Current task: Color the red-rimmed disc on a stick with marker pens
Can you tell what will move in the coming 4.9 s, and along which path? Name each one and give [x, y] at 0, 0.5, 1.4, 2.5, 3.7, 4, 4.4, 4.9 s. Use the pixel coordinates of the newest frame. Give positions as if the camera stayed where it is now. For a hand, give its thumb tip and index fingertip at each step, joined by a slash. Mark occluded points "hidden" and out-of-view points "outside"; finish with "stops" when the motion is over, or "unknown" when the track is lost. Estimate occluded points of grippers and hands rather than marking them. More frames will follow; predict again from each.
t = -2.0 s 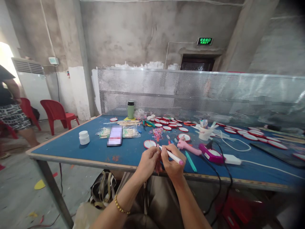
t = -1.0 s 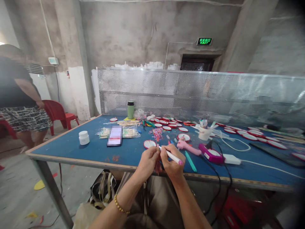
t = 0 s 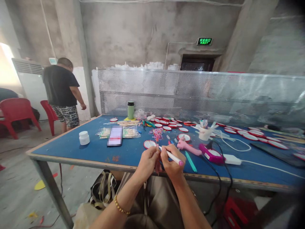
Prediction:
white marker pen with pink end: [172, 156] [171, 156] [171, 156] [170, 156] [174, 150] [170, 146] [164, 142] [161, 145]
thin wooden stick with red tip: [157, 146] [157, 146] [157, 146] [156, 146] [156, 145] [148, 140] stops
left hand: [163, 150]/[161, 157] [163, 150]/[161, 157] [163, 150]/[161, 157] [163, 149]/[161, 157] [162, 148]/[160, 153] [154, 144]/[153, 148] [151, 144]/[150, 147] [153, 147]/[152, 150]
right hand: [163, 148]/[162, 152] [163, 148]/[162, 152] [164, 148]/[163, 153] [163, 149]/[161, 153] [166, 144]/[164, 145] [159, 140]/[158, 141] [158, 138]/[155, 141] [154, 142]/[152, 143]

